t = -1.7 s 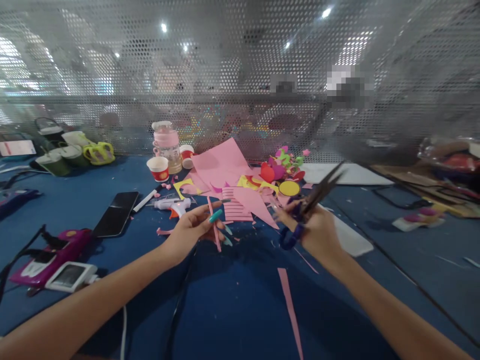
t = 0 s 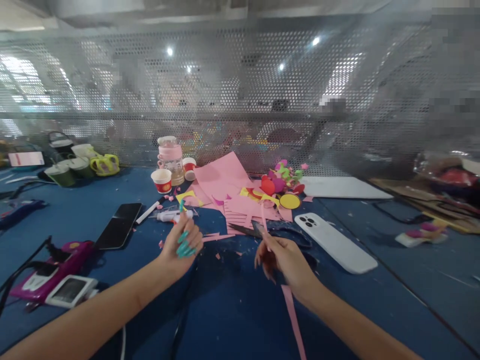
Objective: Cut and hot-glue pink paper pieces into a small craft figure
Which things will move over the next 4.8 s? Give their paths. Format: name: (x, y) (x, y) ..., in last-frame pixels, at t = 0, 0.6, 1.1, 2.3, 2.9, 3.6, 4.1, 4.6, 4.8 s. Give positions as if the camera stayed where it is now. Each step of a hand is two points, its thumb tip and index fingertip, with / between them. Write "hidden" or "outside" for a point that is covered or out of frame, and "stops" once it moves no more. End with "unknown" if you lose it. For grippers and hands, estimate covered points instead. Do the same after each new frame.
narrow pink paper strip: (264, 217) (237, 254) (224, 235) (224, 249) (227, 253) (228, 252) (226, 251) (224, 248) (225, 247)
left hand: (197, 210)/(195, 228) (224, 232)/(222, 234) (212, 221)/(211, 220) (224, 235)/(222, 227) (226, 239)/(215, 236) (229, 242)/(220, 239) (225, 238)/(217, 232) (223, 235)/(217, 232) (225, 235)/(221, 229)
right hand: (256, 230)/(263, 258) (237, 263)/(248, 273) (252, 246)/(261, 263) (234, 263)/(237, 278) (236, 261)/(237, 278) (234, 261)/(236, 280) (226, 276)/(233, 278) (231, 267)/(236, 277) (234, 262)/(237, 273)

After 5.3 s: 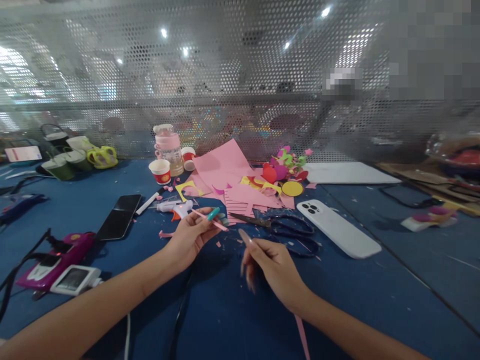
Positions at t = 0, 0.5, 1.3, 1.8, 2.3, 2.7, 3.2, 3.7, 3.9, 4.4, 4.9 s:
narrow pink paper strip: (211, 220) (209, 218) (205, 216) (201, 215) (204, 222) (206, 222) (208, 221) (209, 223) (207, 222) (209, 223) (213, 225)
left hand: (215, 216)/(211, 210) (209, 216)/(208, 206) (209, 213)/(206, 205) (206, 213)/(204, 204) (213, 217)/(208, 214) (215, 216)/(209, 214) (215, 215)/(210, 210) (219, 221)/(214, 213) (217, 222)/(211, 210) (220, 225)/(221, 209) (222, 226)/(223, 213)
right hand: (244, 239)/(246, 264) (252, 229)/(251, 226) unknown

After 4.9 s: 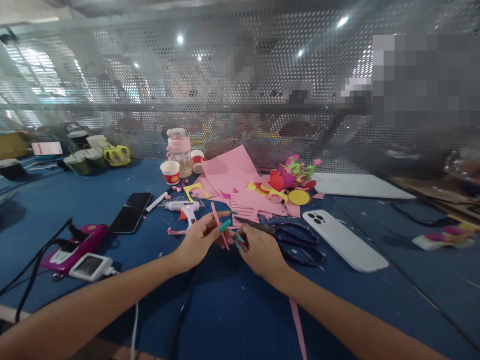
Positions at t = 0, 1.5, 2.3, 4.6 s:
narrow pink paper strip: (220, 225) (240, 250) (202, 212) (222, 229)
white hot glue gun: (183, 208) (183, 208) (183, 208) (257, 200)
left hand: (229, 227)/(230, 214) (224, 255)/(233, 258) (199, 215)/(203, 223) (212, 212)/(206, 207)
right hand: (241, 240)/(239, 240) (183, 196)/(186, 192) (197, 181)/(200, 192) (246, 212)/(263, 214)

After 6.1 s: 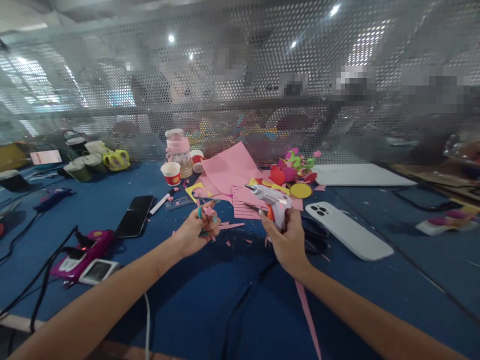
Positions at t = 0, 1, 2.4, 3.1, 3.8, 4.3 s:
white hot glue gun: (273, 201) (276, 202) (258, 213) (254, 212) (241, 200) hidden
small pink paper piece: (209, 211) (213, 211) (213, 213) (211, 211) (202, 203) (204, 207)
left hand: (219, 206)/(214, 206) (223, 216)/(216, 206) (221, 218)/(216, 209) (218, 215)/(214, 208) (211, 206)/(203, 200) (212, 211)/(206, 205)
right hand: (261, 213)/(277, 216) (263, 217)/(286, 217) (261, 225)/(273, 228) (258, 224)/(270, 228) (240, 208)/(249, 208) (216, 181)/(215, 187)

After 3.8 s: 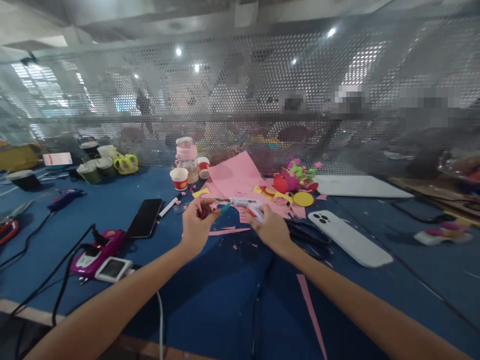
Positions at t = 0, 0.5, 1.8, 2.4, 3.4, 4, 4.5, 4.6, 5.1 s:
narrow pink paper strip: (229, 231) (229, 231) (270, 240) (250, 237) (238, 235) stops
white hot glue gun: (249, 205) hidden (218, 203) stops
small pink paper piece: (214, 206) (215, 210) (223, 218) (226, 218) (228, 222) stops
left hand: (222, 209)/(215, 203) (224, 213)/(217, 208) (230, 221)/(223, 217) (229, 221)/(223, 217) (230, 224)/(228, 221) (228, 225)/(228, 223) stops
right hand: (247, 212)/(255, 213) (224, 186)/(223, 192) (255, 221)/(259, 242) (245, 232)/(238, 238) (236, 239)/(239, 255) (235, 241)/(235, 256) stops

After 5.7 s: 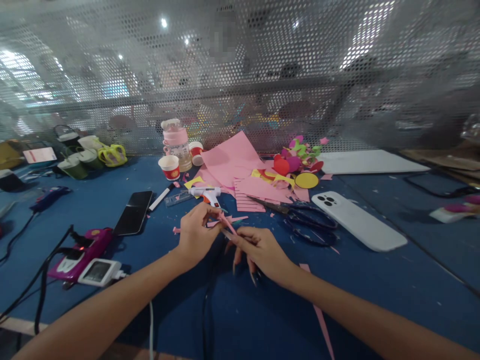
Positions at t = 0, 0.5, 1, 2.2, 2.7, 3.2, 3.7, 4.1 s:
narrow pink paper strip: (229, 226) (248, 229) (249, 228) (242, 227) (235, 218) (241, 231) (256, 234) (230, 210)
small pink paper piece: (221, 216) (241, 214) (242, 219) (235, 220) (229, 208) (219, 209) (218, 200) (217, 193)
left hand: (222, 218)/(220, 216) (220, 211)/(215, 190) (234, 228)/(237, 203) (230, 222)/(237, 209) (242, 225)/(236, 221) (237, 217)/(231, 221) (230, 221)/(218, 201) (242, 224)/(243, 216)
right hand: (227, 234)/(228, 248) (242, 218)/(236, 237) (240, 224)/(241, 238) (238, 225)/(240, 239) (241, 219)/(244, 238) (242, 217)/(235, 243) (247, 212)/(253, 230) (238, 220)/(241, 237)

